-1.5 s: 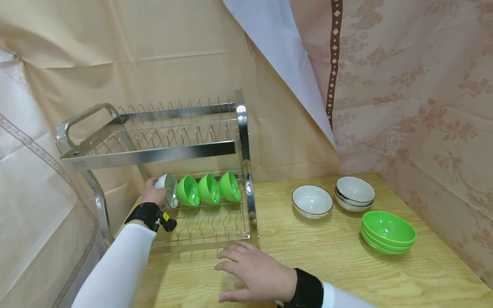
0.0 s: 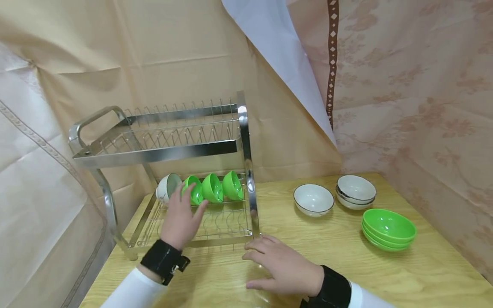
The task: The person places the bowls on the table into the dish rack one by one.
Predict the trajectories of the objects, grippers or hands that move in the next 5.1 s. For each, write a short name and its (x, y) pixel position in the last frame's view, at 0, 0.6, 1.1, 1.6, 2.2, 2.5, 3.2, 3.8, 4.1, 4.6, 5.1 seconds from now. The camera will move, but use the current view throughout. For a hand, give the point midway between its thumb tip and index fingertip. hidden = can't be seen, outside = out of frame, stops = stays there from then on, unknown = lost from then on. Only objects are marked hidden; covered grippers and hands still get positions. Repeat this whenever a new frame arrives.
white floral bowl with dark rim: (313, 200) (313, 200) (313, 200) (313, 200) (312, 198) (312, 198) (291, 212) (269, 236) (268, 237) (261, 237) (220, 232)
left hand: (202, 192) (277, 245) (276, 246) (274, 243) (271, 241) (270, 241) (260, 229) (255, 226) (254, 226) (248, 228) (205, 231)
right hand: (246, 271) (299, 242) (300, 237) (302, 211) (306, 212) (307, 211) (298, 226) (283, 263) (282, 265) (277, 263) (263, 250)

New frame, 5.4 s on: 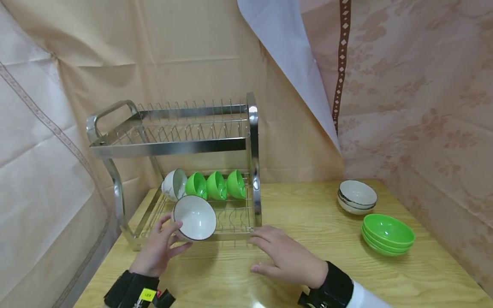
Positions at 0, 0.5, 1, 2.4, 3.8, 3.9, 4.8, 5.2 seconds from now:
white floral bowl with dark rim: (194, 218) (157, 203) (152, 189) (162, 180) (163, 185) stops
left hand: (178, 218) (150, 201) (151, 192) (161, 180) (183, 193) (201, 207) (272, 249) (271, 246)
right hand: (249, 254) (228, 263) (229, 265) (231, 263) (245, 258) (255, 257) (305, 234) (354, 218)

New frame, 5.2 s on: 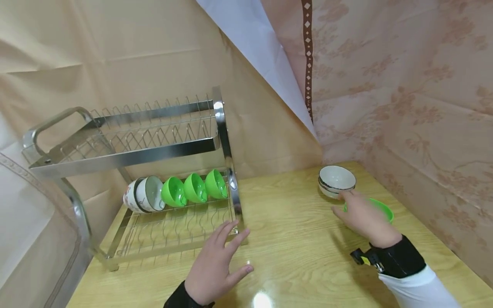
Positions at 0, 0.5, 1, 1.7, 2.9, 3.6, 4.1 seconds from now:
green plastic bowl: (377, 210) (368, 212) (363, 211) (312, 204) (237, 240) (197, 214) (202, 213)
left hand: (253, 248) (252, 247) (252, 246) (241, 232) (223, 224) (198, 207) (207, 206)
right hand: (335, 206) (351, 215) (352, 211) (310, 215) (260, 271) (233, 279) (226, 286)

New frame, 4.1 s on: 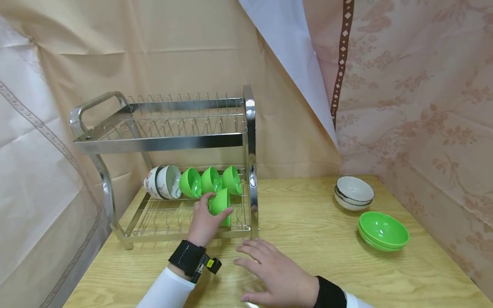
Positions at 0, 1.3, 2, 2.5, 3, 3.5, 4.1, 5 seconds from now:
green plastic bowl: (220, 206) (231, 207) stops
green plastic bowl: (384, 229) (384, 229) (384, 229) (384, 229) (389, 228) (389, 226) (374, 215) (290, 254)
left hand: (224, 200) (233, 200) (273, 249) (274, 249) (277, 251) (276, 250) (273, 243) (264, 231)
right hand: (238, 280) (249, 269) (289, 248) (322, 220) (363, 230) (363, 228) (361, 218) (288, 279)

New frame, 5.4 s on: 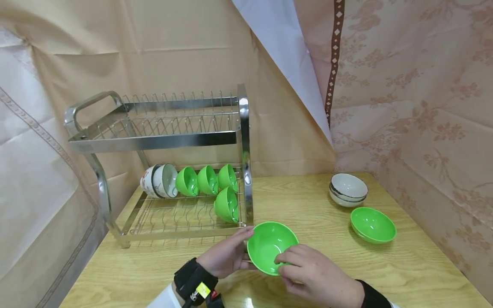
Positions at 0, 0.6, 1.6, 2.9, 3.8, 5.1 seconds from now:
green plastic bowl: (273, 248) (251, 226) (190, 197) (202, 208) stops
left hand: (259, 230) (235, 215) (189, 194) (199, 205) (250, 222) (259, 230)
right hand: (284, 277) (275, 260) (232, 264) (235, 265) (270, 238) (352, 222)

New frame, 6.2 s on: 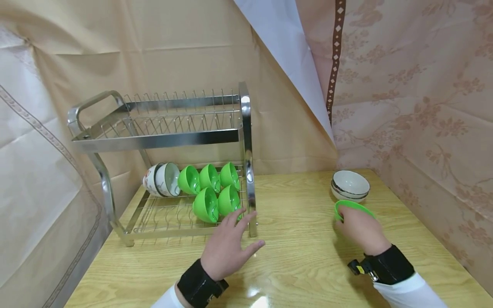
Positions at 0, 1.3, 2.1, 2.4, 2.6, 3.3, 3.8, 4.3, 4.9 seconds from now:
green plastic bowl: (355, 215) (277, 239) (198, 192) (177, 189) (168, 191) (176, 201) (181, 206) stops
left hand: (262, 225) (260, 224) (189, 188) (176, 185) (172, 186) (182, 195) (183, 197) (177, 199) (175, 197)
right hand: (341, 222) (282, 267) (257, 262) (239, 263) (228, 257) (224, 256) (223, 259) (218, 261) (218, 261)

